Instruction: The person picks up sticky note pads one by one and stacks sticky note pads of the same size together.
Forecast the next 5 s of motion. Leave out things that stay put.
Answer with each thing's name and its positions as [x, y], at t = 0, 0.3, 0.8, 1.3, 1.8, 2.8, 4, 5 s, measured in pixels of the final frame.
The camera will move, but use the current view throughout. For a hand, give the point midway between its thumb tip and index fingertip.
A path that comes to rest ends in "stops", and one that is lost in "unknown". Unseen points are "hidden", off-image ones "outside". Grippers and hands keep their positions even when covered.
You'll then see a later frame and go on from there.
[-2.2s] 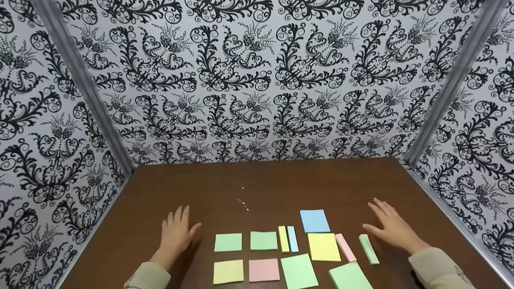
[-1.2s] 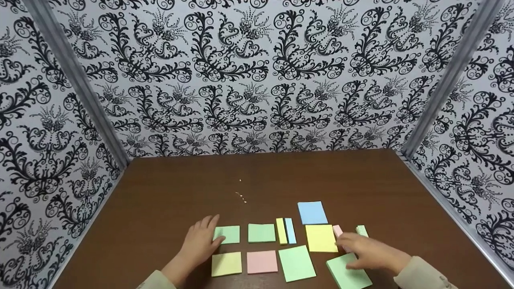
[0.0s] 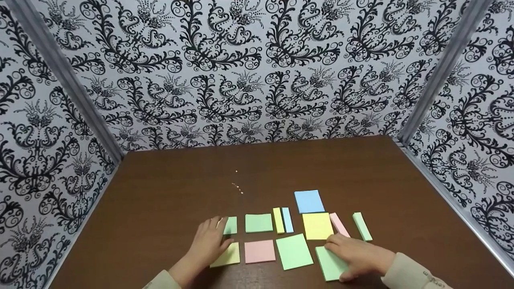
large green square sticky note pad: [336, 262] [335, 262] [335, 262] [336, 263] [336, 262] [334, 260] [333, 262] [325, 254]
left hand: [231, 231] [245, 237] [282, 258] stops
right hand: [336, 266] [334, 266] [334, 265] [332, 267] [335, 266] [336, 262] [324, 255] [319, 243]

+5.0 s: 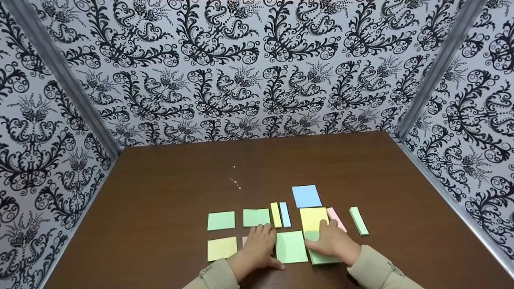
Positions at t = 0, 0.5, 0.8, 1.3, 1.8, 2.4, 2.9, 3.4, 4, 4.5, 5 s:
large green square sticky note pad: [322, 247] [293, 246] stops
left hand: [282, 253] [281, 251] [280, 251] [279, 254] [278, 252] [279, 251] [276, 249] [276, 249] [276, 248] [273, 261] [272, 261]
right hand: [316, 237] [287, 237] [283, 237] [291, 236] [300, 250] stops

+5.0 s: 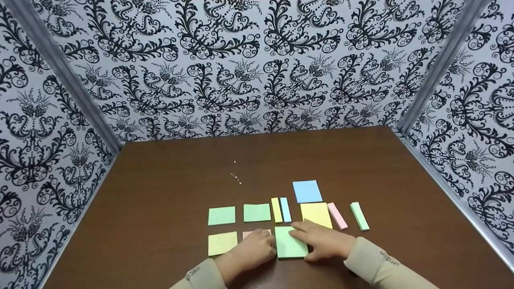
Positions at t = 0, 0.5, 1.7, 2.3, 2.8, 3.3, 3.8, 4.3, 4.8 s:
left hand: [273, 256] [276, 247] [279, 249] stops
right hand: [298, 247] [298, 247] [295, 246] [294, 246] [294, 246] [318, 215] [311, 229] [308, 223] [307, 219]

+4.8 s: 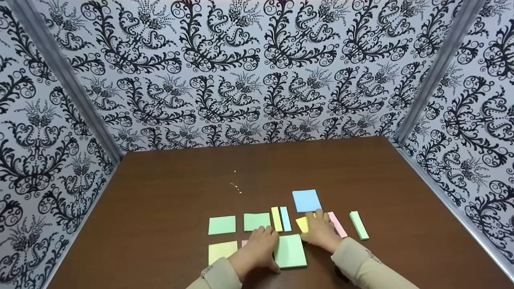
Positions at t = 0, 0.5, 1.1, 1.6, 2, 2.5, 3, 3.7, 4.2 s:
large yellow square sticky note pad: [312, 227] [316, 227] [307, 234] [299, 246] [295, 251] [297, 250] [293, 251] stops
right hand: [307, 228] [313, 229] [308, 231] [294, 254] [290, 249] [297, 256] [292, 257] stops

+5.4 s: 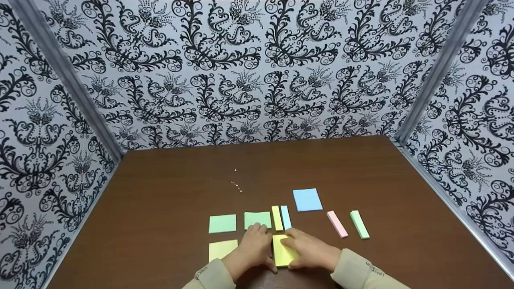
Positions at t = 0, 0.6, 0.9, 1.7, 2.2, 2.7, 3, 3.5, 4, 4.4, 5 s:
right hand: [287, 256] [287, 256] [286, 256] [287, 257] [286, 256] [290, 257] [292, 257] [292, 256] [291, 256] [290, 256] [299, 237]

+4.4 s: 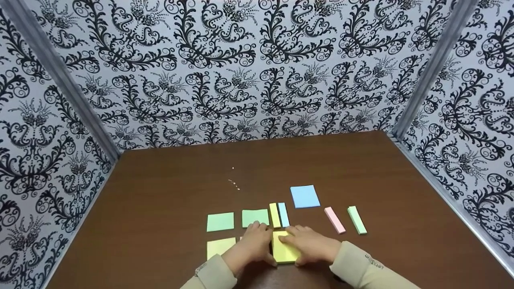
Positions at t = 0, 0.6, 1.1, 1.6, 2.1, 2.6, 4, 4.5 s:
blue square sticky note pad: [305, 197] [305, 197] [305, 197] [303, 201] [304, 203] [304, 203] [297, 230] [294, 244]
right hand: [288, 253] [297, 234] [310, 202] [303, 204] [300, 198] [300, 197] [293, 228] [286, 241]

